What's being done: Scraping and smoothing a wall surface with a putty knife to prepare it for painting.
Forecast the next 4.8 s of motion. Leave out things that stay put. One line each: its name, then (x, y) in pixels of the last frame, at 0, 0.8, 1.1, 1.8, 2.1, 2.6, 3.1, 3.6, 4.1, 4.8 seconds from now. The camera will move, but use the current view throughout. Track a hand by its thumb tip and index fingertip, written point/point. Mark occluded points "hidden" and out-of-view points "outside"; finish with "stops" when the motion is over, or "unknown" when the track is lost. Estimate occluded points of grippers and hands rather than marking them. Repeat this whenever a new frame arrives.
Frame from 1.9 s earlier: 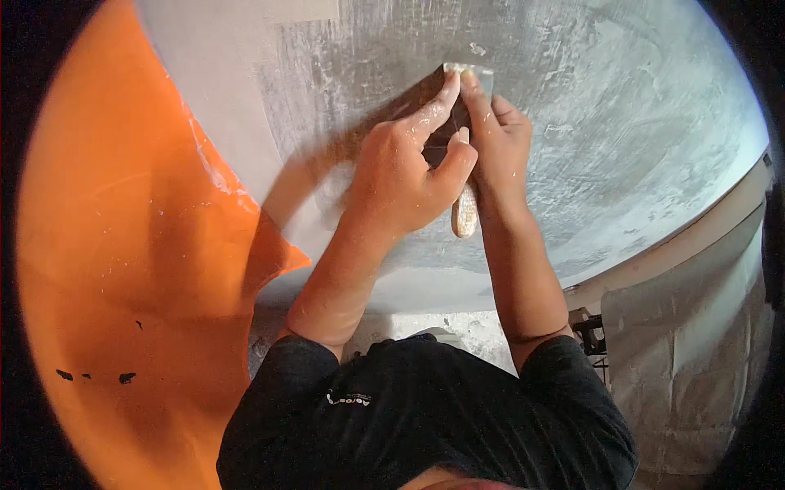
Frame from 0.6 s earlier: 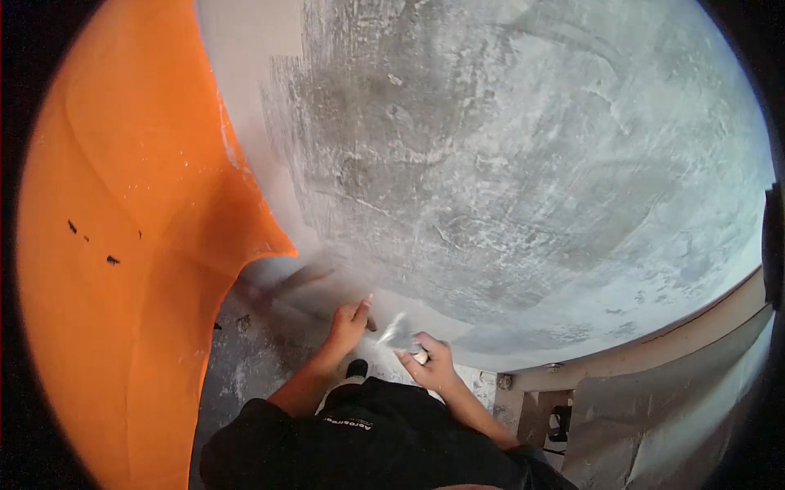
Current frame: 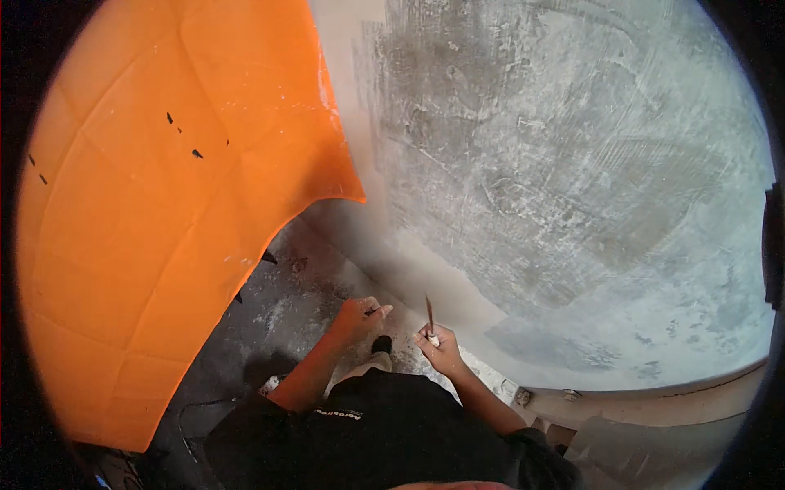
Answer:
putty knife with wooden handle: (430, 323) (375, 228) (335, 201) (334, 196) (335, 196) (326, 206) (332, 203) (303, 220) (288, 217) (321, 210)
left hand: (387, 306)/(380, 317) (316, 218)/(364, 202) (290, 204)/(325, 187) (299, 191)/(317, 177) (293, 197)/(318, 179) (246, 169)/(294, 159) (278, 190)/(304, 187) (270, 203)/(299, 187) (254, 216)/(308, 191) (291, 206)/(324, 178)
right hand: (416, 336)/(423, 343) (364, 243)/(366, 223) (320, 213)/(324, 205) (316, 208)/(321, 200) (318, 203)/(321, 199) (315, 198)/(316, 176) (310, 196)/(315, 189) (284, 220)/(301, 196) (262, 223)/(293, 202) (292, 219)/(309, 214)

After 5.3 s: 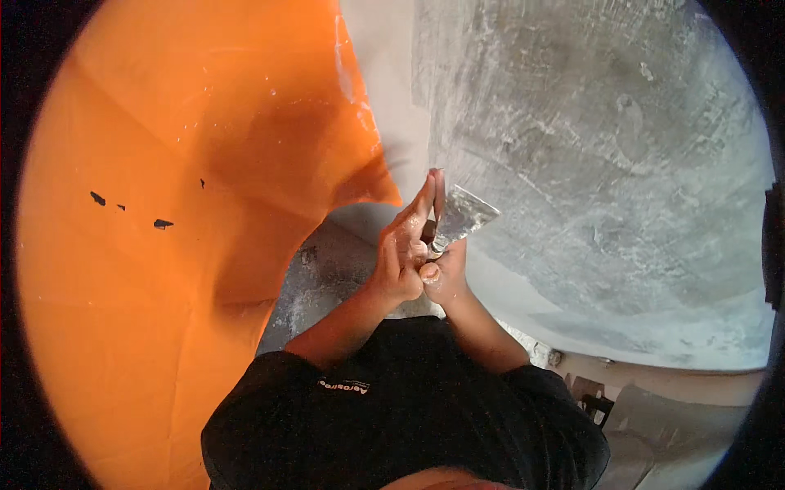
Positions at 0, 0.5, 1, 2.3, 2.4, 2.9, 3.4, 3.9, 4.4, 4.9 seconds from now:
putty knife with wooden handle: (446, 234) (458, 212) (409, 195) (403, 207) (395, 209) (420, 197) (433, 198) (448, 190) (446, 191) (442, 186)
left hand: (437, 253)/(426, 181) (450, 226)/(451, 165) (346, 122)/(419, 139) (358, 187)/(419, 156) (372, 169)/(425, 157) (399, 168)/(404, 174) (416, 183)/(432, 176) (440, 170)/(446, 178) (439, 166)/(447, 178) (435, 162)/(445, 169)
right hand: (425, 269)/(428, 196) (429, 246)/(438, 183) (384, 204)/(444, 161) (359, 212)/(401, 187) (365, 213)/(397, 191) (425, 192)/(422, 185) (447, 181)/(441, 181) (449, 178)/(439, 187) (446, 175)/(436, 192) (440, 170)/(434, 192)

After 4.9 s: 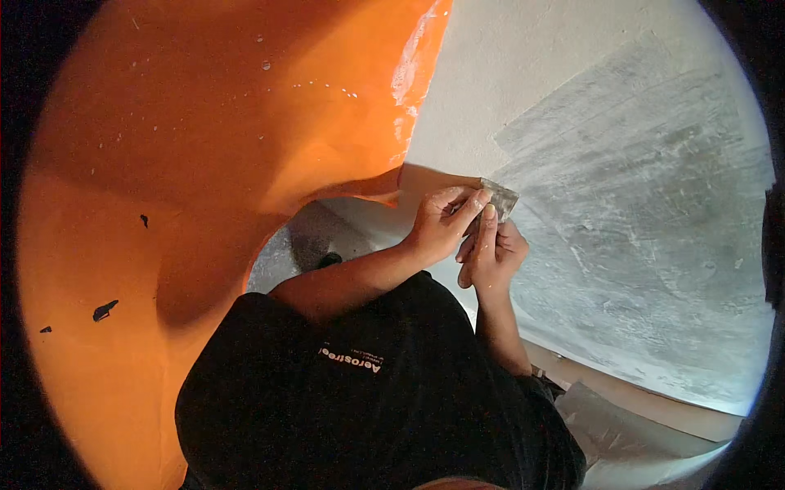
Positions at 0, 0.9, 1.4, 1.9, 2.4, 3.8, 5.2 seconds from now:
putty knife with wooden handle: (483, 227) (477, 221) (473, 219) (476, 209) (471, 246) (469, 229) (473, 220)
left hand: (481, 197)/(486, 203) (480, 192)/(486, 191) (479, 185)/(485, 185) (482, 177)/(486, 178) (491, 209)/(494, 211) (472, 199)/(475, 228) (474, 198)/(476, 202)
right hand: (488, 210)/(472, 231) (488, 202)/(468, 226) (490, 196)/(466, 219) (493, 190)/(465, 205) (500, 225)/(469, 217) (483, 208)/(474, 202) (483, 196)/(479, 192)

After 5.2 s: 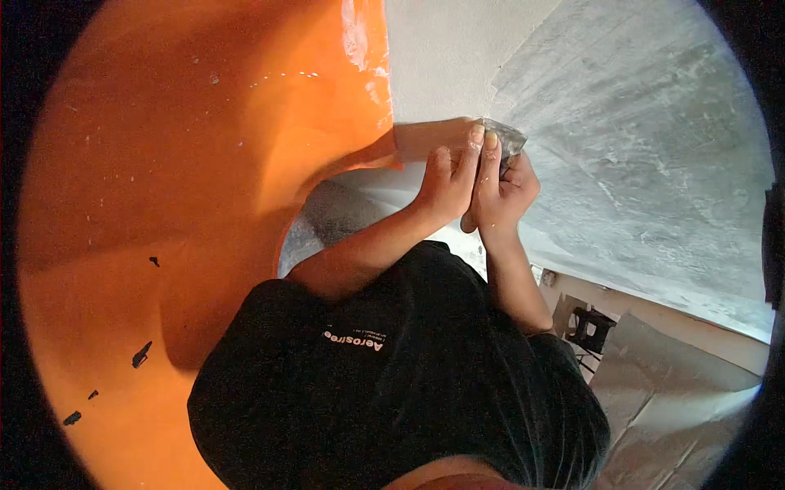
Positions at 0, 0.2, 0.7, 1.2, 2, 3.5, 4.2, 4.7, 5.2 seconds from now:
putty knife with wooden handle: (486, 169) (484, 169) (485, 150) (481, 149) (489, 187) (478, 171) (483, 151) (510, 230) (515, 228)
left hand: (481, 145)/(485, 149) (482, 139)/(484, 152) (483, 121)/(488, 125) (480, 115)/(486, 125) (458, 184)/(460, 172) (477, 132)/(479, 125) (500, 102)/(500, 99) (466, 177)/(464, 181) (481, 142)/(462, 85)
right hand: (490, 142)/(485, 138) (492, 137)/(485, 138) (496, 118)/(486, 118) (501, 118)/(488, 121) (492, 155)/(481, 163) (491, 136)/(476, 146) (519, 108)/(493, 131) (519, 204)/(508, 203) (505, 217)/(501, 217)

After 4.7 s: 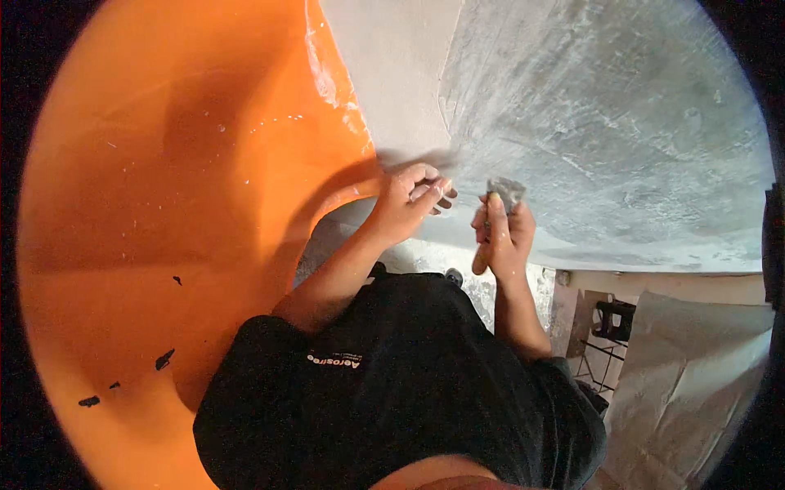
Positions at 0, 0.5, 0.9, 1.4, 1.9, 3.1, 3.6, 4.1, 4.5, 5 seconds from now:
putty knife with wooden handle: (493, 223) (501, 222) (492, 213) (455, 174) (454, 173) (453, 171) (450, 181) (447, 171) stops
left hand: (444, 183)/(443, 187) (442, 146)/(414, 101) (442, 222)/(449, 220) (453, 150)/(464, 154) (449, 140)/(459, 158) (451, 128)/(451, 162) (447, 151)/(457, 163) (446, 132)/(453, 148) (448, 129)/(451, 155) (447, 119)/(453, 140)
right hand: (496, 197)/(487, 199) (489, 214)/(487, 215) (493, 200)/(479, 193) (464, 148)/(449, 162) (464, 140)/(451, 159) (466, 130)/(451, 155) (464, 147)/(448, 169) (459, 134)/(444, 156) (463, 134)/(447, 156) (464, 128)/(447, 152)

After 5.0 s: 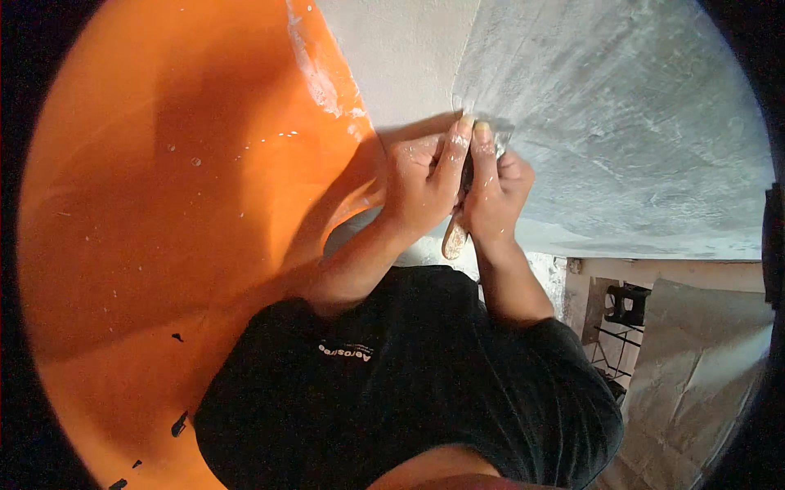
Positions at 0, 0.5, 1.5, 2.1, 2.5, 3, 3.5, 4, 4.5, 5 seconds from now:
putty knife with wooden handle: (467, 181) (468, 185) (469, 192) (464, 179) (463, 171) (477, 198) (483, 194) (477, 189) (471, 177) (464, 169)
left hand: (463, 122)/(469, 146) (464, 138)/(468, 160) (460, 151)/(471, 160) (456, 136)/(463, 158) (457, 121)/(462, 145) (468, 168)/(477, 170) (472, 160)/(482, 171) (468, 150)/(476, 161) (464, 136)/(475, 146) (462, 124)/(472, 125)
right hand: (482, 131)/(463, 160) (482, 139)/(465, 169) (475, 151)/(464, 182) (472, 139)/(455, 163) (477, 127)/(455, 148) (485, 156)/(472, 187) (489, 151)/(478, 179) (487, 143)/(473, 172) (485, 130)/(463, 158) (485, 119)/(459, 148)

